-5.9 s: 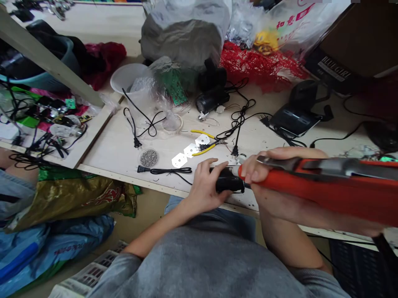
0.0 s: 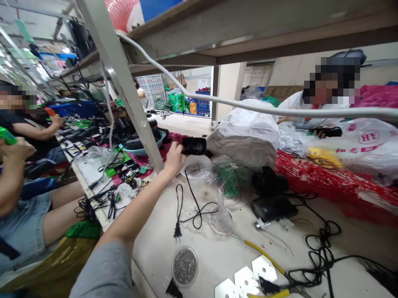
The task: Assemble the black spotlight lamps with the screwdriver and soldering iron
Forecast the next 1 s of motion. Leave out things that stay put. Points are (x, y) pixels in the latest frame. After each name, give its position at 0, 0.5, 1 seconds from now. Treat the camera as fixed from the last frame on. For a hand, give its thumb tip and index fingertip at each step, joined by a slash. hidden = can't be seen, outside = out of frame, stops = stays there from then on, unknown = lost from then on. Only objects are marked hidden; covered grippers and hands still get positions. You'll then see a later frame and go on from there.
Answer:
black plastic housing half-shell: (194, 146) (191, 248) outside
left hand: (183, 154)/(184, 151) (164, 258)/(170, 259) outside

